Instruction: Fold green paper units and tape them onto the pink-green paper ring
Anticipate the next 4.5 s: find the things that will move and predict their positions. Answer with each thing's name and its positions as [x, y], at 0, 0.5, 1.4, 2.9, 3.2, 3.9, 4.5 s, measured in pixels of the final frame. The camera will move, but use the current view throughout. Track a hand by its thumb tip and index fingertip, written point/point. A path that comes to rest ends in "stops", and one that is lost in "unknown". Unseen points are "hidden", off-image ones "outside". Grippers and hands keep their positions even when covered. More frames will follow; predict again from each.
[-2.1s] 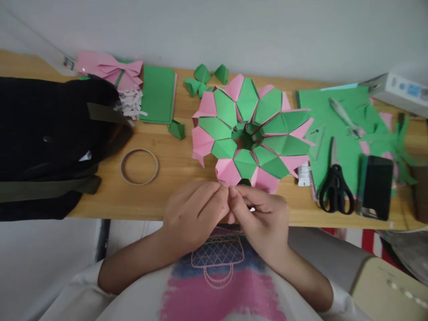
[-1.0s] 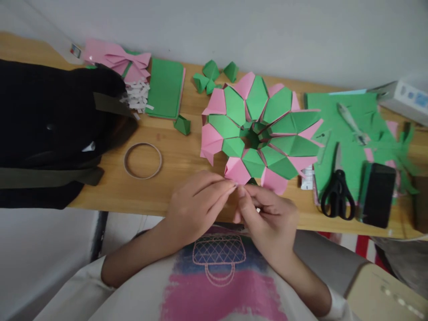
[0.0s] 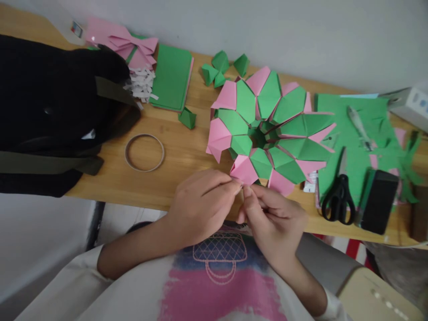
folded green paper unit: hidden hidden hidden hidden [267, 193] [261, 193] [273, 203]
left hand: [234, 187]/[242, 188] [236, 188]/[241, 187] [240, 193]/[244, 188] [149, 74]/[130, 83] [221, 204]/[225, 200] [248, 188]/[241, 187] [261, 198]/[235, 197]
right hand: [244, 190]/[242, 220] [244, 189]/[242, 218] [242, 190]/[241, 217] [248, 190]/[242, 210] [251, 199]/[241, 203] [275, 204]/[269, 195] [284, 189]/[275, 198]

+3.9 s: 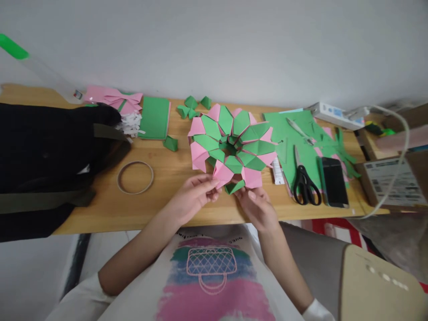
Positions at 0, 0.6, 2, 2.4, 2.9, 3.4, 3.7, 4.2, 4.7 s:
pink-green paper ring: [231, 145] [234, 148] [232, 146] [233, 146] [244, 140] [244, 147] [246, 146] [248, 143] [246, 143]
folded green paper unit: [236, 187] [247, 192] [240, 195] [241, 195] [266, 187] [279, 186] [278, 183] [278, 168] [275, 170]
left hand: [222, 182]/[219, 185] [231, 185]/[215, 192] [209, 175]/[216, 194] [203, 187]/[205, 187] [258, 172]/[264, 183] unknown
right hand: [246, 191]/[244, 188] [250, 179]/[249, 190] [243, 180]/[246, 194] [245, 181]/[246, 192] [269, 176]/[269, 178] [278, 174]/[277, 183] [284, 175]/[276, 180] [287, 164]/[278, 162] [281, 164]/[275, 165]

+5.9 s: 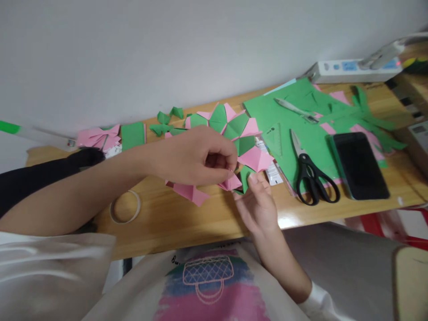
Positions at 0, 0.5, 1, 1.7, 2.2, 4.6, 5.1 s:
folded green paper unit: [245, 179] [245, 178] [245, 174] [245, 174] [245, 174] [259, 166] [259, 165]
left hand: [226, 172]/[223, 180] [225, 174]/[222, 181] [224, 171]/[222, 179] [224, 172]/[222, 179] [224, 171]/[223, 178] [248, 170]/[245, 176] [248, 169]/[247, 175]
right hand: [249, 174]/[250, 170] [246, 174]/[248, 172] [237, 187]/[242, 170] [235, 186]/[239, 173] [236, 185]/[239, 175] [257, 177]/[260, 155] [264, 176]/[258, 156]

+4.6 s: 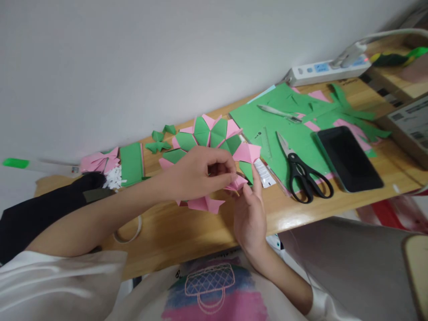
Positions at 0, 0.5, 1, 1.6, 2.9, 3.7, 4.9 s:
folded green paper unit: [246, 171] [246, 171] [245, 170] [245, 170] [246, 171] [245, 171] [236, 173]
left hand: [234, 177]/[231, 183] [233, 176]/[233, 182] [232, 176]/[231, 181] [231, 175]/[230, 181] [232, 177]/[231, 182] [230, 175]/[231, 182] [222, 174]/[220, 181]
right hand: [244, 182]/[247, 160] [250, 180]/[245, 162] [248, 180]/[244, 163] [248, 180]/[243, 163] [243, 180]/[243, 164] [242, 181]/[239, 164] [244, 176]/[235, 172]

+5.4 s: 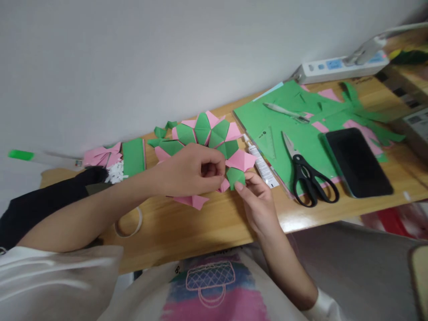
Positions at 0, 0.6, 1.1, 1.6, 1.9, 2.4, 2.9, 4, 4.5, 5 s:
folded green paper unit: [235, 177] [231, 180] [231, 180] [231, 184] stops
left hand: [223, 181]/[217, 186] [221, 181]/[218, 189] [220, 181]/[222, 186] [217, 181]/[217, 190] [216, 181]/[214, 188] [216, 179]/[215, 188] [217, 180]/[211, 190] [219, 186]/[210, 189] [223, 185]/[204, 189] [222, 178]/[208, 192]
right hand: [235, 183]/[239, 181] [230, 182]/[234, 185] [231, 181]/[235, 185] [237, 177]/[237, 183] [238, 177]/[237, 187] [238, 178]/[239, 191] [237, 178]/[242, 194] [230, 187]/[234, 198] [222, 192]/[228, 191] [220, 191]/[227, 192]

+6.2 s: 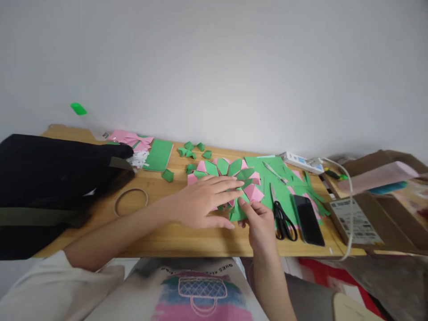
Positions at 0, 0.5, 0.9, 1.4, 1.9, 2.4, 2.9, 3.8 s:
pink-green paper ring: [224, 183] [226, 175] [225, 173] [223, 172] [223, 173] [224, 174] [222, 181] [222, 184]
folded green paper unit: [239, 209] [235, 197] [235, 194] [240, 183] [236, 185] [240, 192] [230, 206] [232, 211]
left hand: [234, 228]/[243, 195] [229, 208]/[239, 188] [228, 202]/[235, 183] [227, 185]/[230, 183] [221, 187]/[225, 182] [219, 189]/[226, 184] [216, 197]/[222, 191] [223, 208]/[228, 208]
right hand: [238, 197]/[244, 214] [253, 210]/[252, 198] [243, 193]/[236, 183] [248, 183]/[234, 178] [241, 182]/[230, 178] [250, 187]/[235, 182] [239, 203]/[231, 188] [243, 209]/[236, 201]

